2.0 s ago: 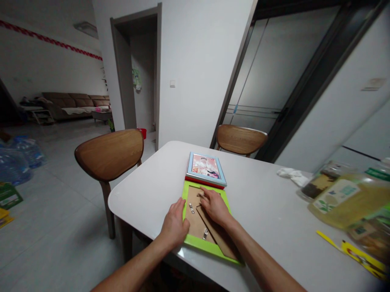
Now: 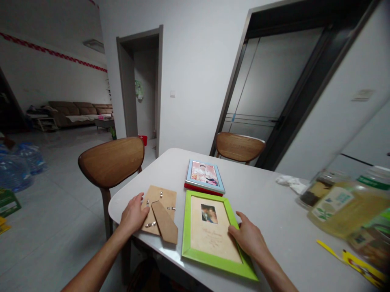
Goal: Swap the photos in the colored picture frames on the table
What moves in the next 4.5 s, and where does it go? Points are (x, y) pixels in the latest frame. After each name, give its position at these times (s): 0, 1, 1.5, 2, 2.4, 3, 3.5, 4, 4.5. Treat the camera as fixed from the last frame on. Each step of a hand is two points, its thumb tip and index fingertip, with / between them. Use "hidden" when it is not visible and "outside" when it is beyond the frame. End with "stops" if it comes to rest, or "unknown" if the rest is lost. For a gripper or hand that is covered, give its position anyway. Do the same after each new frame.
photo of woman in pale green dress: (211, 227) (182, 218) (186, 220) (185, 220) (188, 196) (227, 236) (221, 227) (217, 230) (218, 231)
left hand: (149, 206)/(147, 194) (163, 225)/(164, 210) (173, 239)/(176, 221) (183, 246)/(195, 230) (176, 213)/(185, 202) (201, 242)/(198, 220) (209, 267)/(208, 242) (193, 258)/(198, 236) (153, 237)/(156, 216)
right hand: (233, 224)/(236, 211) (240, 227)/(242, 217) (242, 228)/(242, 223) (243, 229)/(241, 224) (229, 222)/(224, 215) (239, 223)/(233, 211) (232, 214)/(227, 210) (227, 215)/(231, 214) (161, 233)/(164, 220)

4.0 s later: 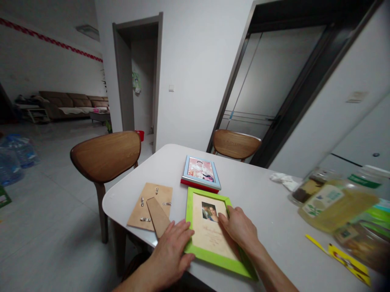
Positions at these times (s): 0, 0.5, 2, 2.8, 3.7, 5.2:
brown backing board with stand: (152, 207) (151, 206) (206, 217) stops
left hand: (187, 253)/(193, 232) (147, 233)/(151, 212) (199, 246)/(200, 235) (199, 256)/(194, 241) stops
right hand: (222, 211)/(226, 210) (156, 228)/(159, 216) (216, 242)/(211, 231) (220, 226)/(215, 216) (199, 215)/(192, 211) (199, 195)/(200, 198)

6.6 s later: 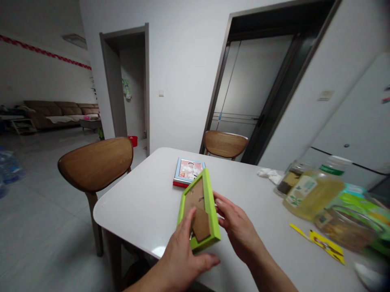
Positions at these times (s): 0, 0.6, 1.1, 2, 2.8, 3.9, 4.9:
green picture frame: (199, 211) (184, 215) (255, 224) stops
photo of woman in pale green dress: hidden (185, 214) (255, 223) stops
light blue picture frame: (190, 170) (190, 170) (190, 170) (193, 172) (201, 193) (186, 222) (187, 224)
pink portrait photo: (190, 170) (190, 170) (190, 170) (193, 171) (199, 194) hidden hidden
left hand: (209, 259)/(193, 209) (167, 226)/(160, 207) (248, 246)/(239, 221) (185, 190)/(181, 175) (201, 192)/(193, 175) (166, 222)/(167, 204) (167, 226)/(169, 204)
right hand: (214, 199)/(206, 191) (201, 225)/(204, 211) (280, 229)/(275, 217) (211, 188)/(211, 183) (206, 208)/(206, 194) (171, 250)/(167, 230) (198, 221)/(195, 215)

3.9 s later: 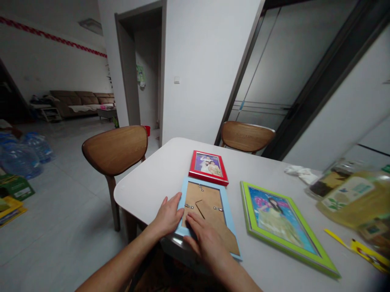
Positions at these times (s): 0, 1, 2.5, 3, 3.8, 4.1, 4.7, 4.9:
light blue picture frame: (206, 213) (208, 214) (208, 214) (208, 214) (208, 214) (207, 214) (214, 212) (213, 213)
brown backing board with stand: (205, 211) (207, 212) (207, 212) (207, 212) (194, 204) (162, 195) (158, 196) (158, 196)
left hand: (182, 209)/(184, 193) (184, 213)/(185, 192) (184, 215)/(187, 194) (184, 214)/(186, 194) (176, 194)/(177, 187) (150, 192)/(151, 186) (203, 222)/(199, 194) (245, 255)/(230, 206)
right hand: (188, 236)/(183, 217) (216, 212)/(212, 206) (202, 190)/(202, 189) (205, 201)/(206, 195) (206, 202)/(206, 194) (225, 211)/(227, 201) (231, 206)/(237, 192) (231, 208)/(237, 191)

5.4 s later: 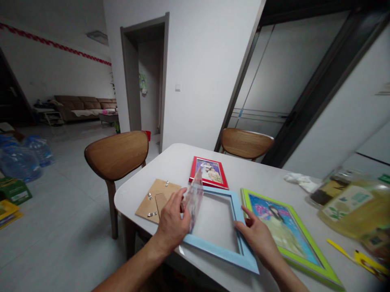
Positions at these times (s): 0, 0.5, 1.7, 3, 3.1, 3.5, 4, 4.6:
light blue picture frame: (215, 222) (230, 226) (221, 220) stops
brown backing board with stand: (159, 201) (159, 201) (159, 201) (159, 201) (159, 201) (161, 202) (161, 203) (217, 218)
pink portrait photo: (194, 200) (195, 209) (195, 178) (221, 222) (221, 223) (222, 224) (222, 224) hidden
left hand: (186, 209)/(188, 191) (170, 220)/(174, 211) (183, 192)/(188, 186) (217, 253)/(214, 230) (205, 246)/(204, 221) (155, 227)/(153, 205) (145, 232)/(153, 210) (209, 249)/(210, 221)
right hand: (236, 218)/(241, 205) (247, 225)/(249, 217) (229, 214)/(226, 204) (231, 213)/(235, 213) (231, 212)/(237, 209) (175, 218)/(178, 208) (170, 223)/(168, 209) (236, 243)/(233, 229)

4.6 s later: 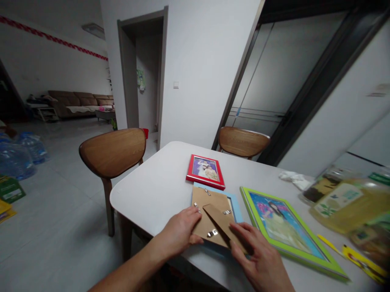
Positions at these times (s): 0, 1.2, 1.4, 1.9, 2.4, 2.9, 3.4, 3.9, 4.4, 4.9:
left hand: (205, 246)/(205, 219) (200, 247)/(202, 232) (199, 245)/(199, 233) (198, 245)/(198, 233) (199, 247)/(198, 233) (198, 246)/(195, 233) (198, 248)/(194, 233) (198, 248)/(194, 232) (196, 250)/(193, 235) (195, 250)/(192, 236)
right hand: (231, 240)/(228, 226) (220, 237)/(214, 226) (212, 239)/(204, 229) (225, 218)/(220, 210) (225, 213)/(221, 208) (198, 212)/(192, 207) (201, 205)/(197, 203) (203, 191)/(202, 193) (206, 193)/(204, 194) (203, 191)/(204, 193)

